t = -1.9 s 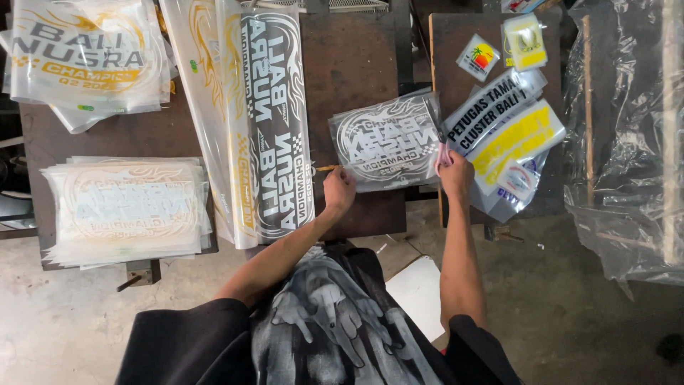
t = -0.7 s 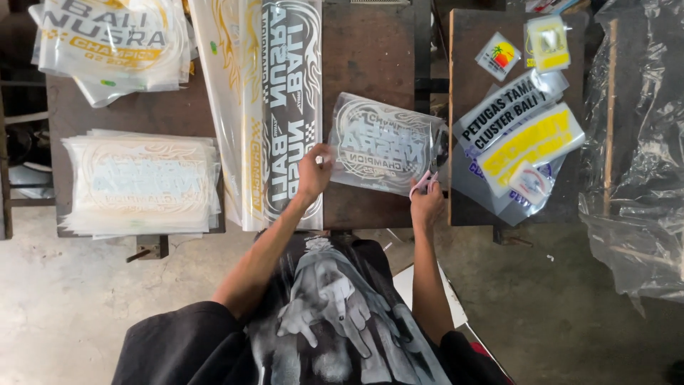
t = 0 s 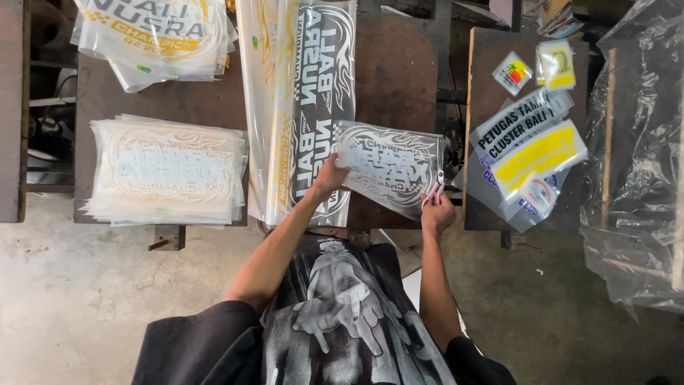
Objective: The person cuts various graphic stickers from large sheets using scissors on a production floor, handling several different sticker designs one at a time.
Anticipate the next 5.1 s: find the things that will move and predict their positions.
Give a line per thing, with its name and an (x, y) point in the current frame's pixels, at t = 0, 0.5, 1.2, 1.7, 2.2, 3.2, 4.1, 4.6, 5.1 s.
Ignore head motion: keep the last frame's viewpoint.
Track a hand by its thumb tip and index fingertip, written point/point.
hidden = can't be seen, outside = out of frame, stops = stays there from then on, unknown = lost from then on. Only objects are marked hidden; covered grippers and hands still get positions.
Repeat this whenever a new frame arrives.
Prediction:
pink-handled scissors: (438, 185) (328, 169) (211, 180) (264, 172) (356, 160) (436, 160) (451, 161) (373, 236) (369, 252)
small clear sticker sheets with white print: (388, 166) (257, 149) (177, 168) (167, 169) stops
roll of clear printed sticker film: (280, 112) (280, 112) (280, 112) (280, 112) (283, 102) (315, 96) (261, 107) (310, 126) (323, 137)
clear strip with two white Bali Nusra prints: (324, 110) (324, 110) (324, 110) (324, 110) (322, 115) (383, 114) (396, 117) (393, 125) (393, 125)
left hand: (354, 168)/(342, 155) (182, 167)/(176, 153) (96, 176)/(85, 170) (182, 163)/(174, 149) (289, 191)/(287, 172) (336, 180)/(325, 165) (283, 165)/(272, 144) (349, 220)/(351, 229) (337, 208)/(347, 228)
right hand: (420, 195)/(429, 195) (310, 171)/(318, 169) (208, 200)/(223, 200) (257, 187)/(269, 189) (345, 173)/(352, 172) (414, 169)/(425, 172) (431, 174)/(444, 176) (375, 238)/(375, 263) (368, 250)/(371, 279)

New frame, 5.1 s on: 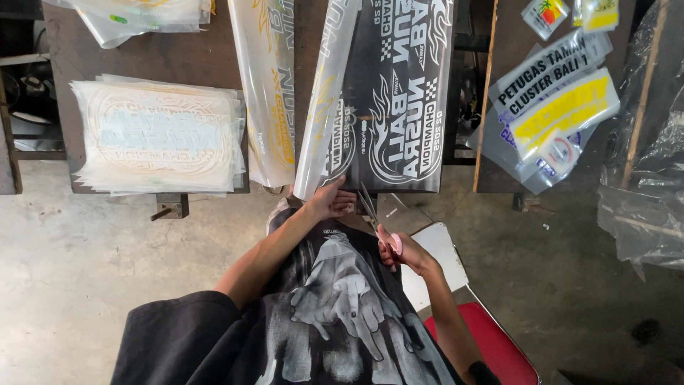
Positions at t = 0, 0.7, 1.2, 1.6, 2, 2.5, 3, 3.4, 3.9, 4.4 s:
pink-handled scissors: (378, 225) (360, 215) (360, 212) (360, 207) (358, 201) (359, 194) (360, 183) (359, 174) (357, 158) (358, 139)
left hand: (343, 175)/(355, 196) (349, 176)/(349, 185) (352, 176)/(351, 184) (353, 178)/(352, 186) (350, 178)/(350, 187) (351, 178)/(352, 190) (348, 184)/(348, 192) (350, 184)/(351, 195) (350, 186)/(352, 197) (346, 192)/(348, 200)
right hand: (378, 223)/(381, 251) (348, 222)/(357, 244) (349, 215)/(356, 238) (348, 212)/(357, 235) (347, 207)/(357, 227) (347, 197)/(356, 219) (348, 186)/(358, 208) (347, 176)/(357, 197) (345, 163)/(355, 184) (342, 142)/(353, 162)

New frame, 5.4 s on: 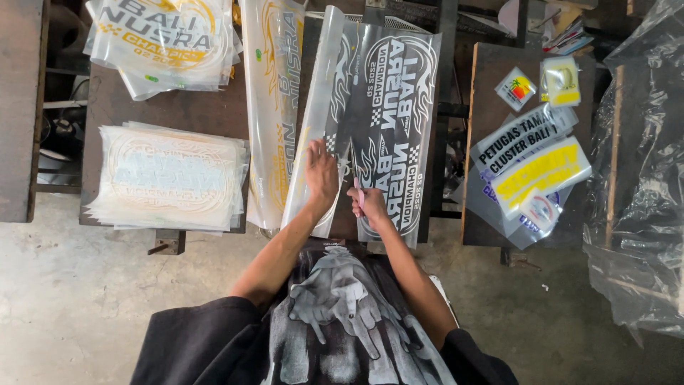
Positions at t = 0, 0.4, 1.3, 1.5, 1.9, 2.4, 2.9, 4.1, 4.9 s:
pink-handled scissors: (357, 184) (357, 178) (353, 162) (352, 150) (351, 138) (352, 127) (353, 115) (352, 85) (358, 58)
left hand: (329, 167)/(326, 160) (347, 167)/(340, 153) (346, 162)/(341, 165) stops
right hand: (344, 190)/(352, 200) (347, 189)/(353, 199) (340, 166)/(346, 180) (342, 156)/(345, 168) (339, 144)/(345, 156) (339, 131)/(347, 145) (339, 119)/(348, 133) (337, 83)/(345, 102) (342, 57)/(352, 76)

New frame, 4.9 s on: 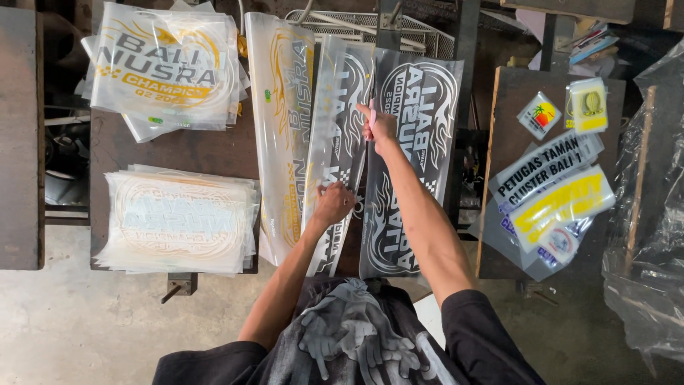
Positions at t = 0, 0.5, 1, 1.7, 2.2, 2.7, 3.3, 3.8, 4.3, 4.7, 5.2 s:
pink-handled scissors: (372, 104) (374, 90) (379, 116) (342, 196) (380, 216) (370, 226) (363, 280) (436, 237) (405, 284) (393, 281) (388, 268)
roll of clear printed sticker film: (328, 153) (328, 152) (320, 152) (313, 171) (301, 173) (311, 182) stops
clear strip with two white Bali Nusra prints: (411, 166) (411, 166) (411, 166) (411, 166) (411, 166) (413, 172) (388, 180) (375, 170) (378, 167) (383, 174) (382, 177)
left hand: (353, 201)/(351, 204) (352, 202)/(349, 205) (348, 204)/(343, 205) (319, 205)/(289, 174) (315, 195)/(294, 175) (349, 183)/(356, 184) (377, 205)/(355, 168) (359, 221)/(357, 208) (374, 219)/(376, 217) (380, 229)/(380, 227) (381, 232)/(378, 230)
right hand: (354, 103)/(365, 122) (356, 90)/(367, 108) (359, 125)/(370, 141) (332, 218)/(340, 218) (367, 236)/(385, 239) (374, 247)/(381, 248) (379, 278)/(385, 275) (419, 244)/(439, 238) (401, 287)/(399, 310) (380, 281)/(383, 301) (375, 269)/(379, 285)

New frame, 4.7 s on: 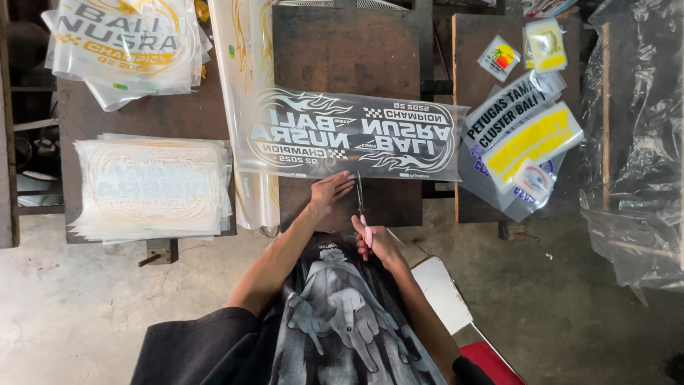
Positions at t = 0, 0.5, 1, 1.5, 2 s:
pink-handled scissors: (362, 217) (357, 206) stops
left hand: (346, 172)/(348, 173) (349, 176)/(348, 178) (348, 175)/(349, 178) (351, 182)/(351, 187) (340, 176)/(345, 184)
right hand: (348, 217)/(356, 240) (343, 207)/(350, 226) (343, 211)/(352, 229) (345, 207)/(355, 224) (345, 205)/(354, 223)

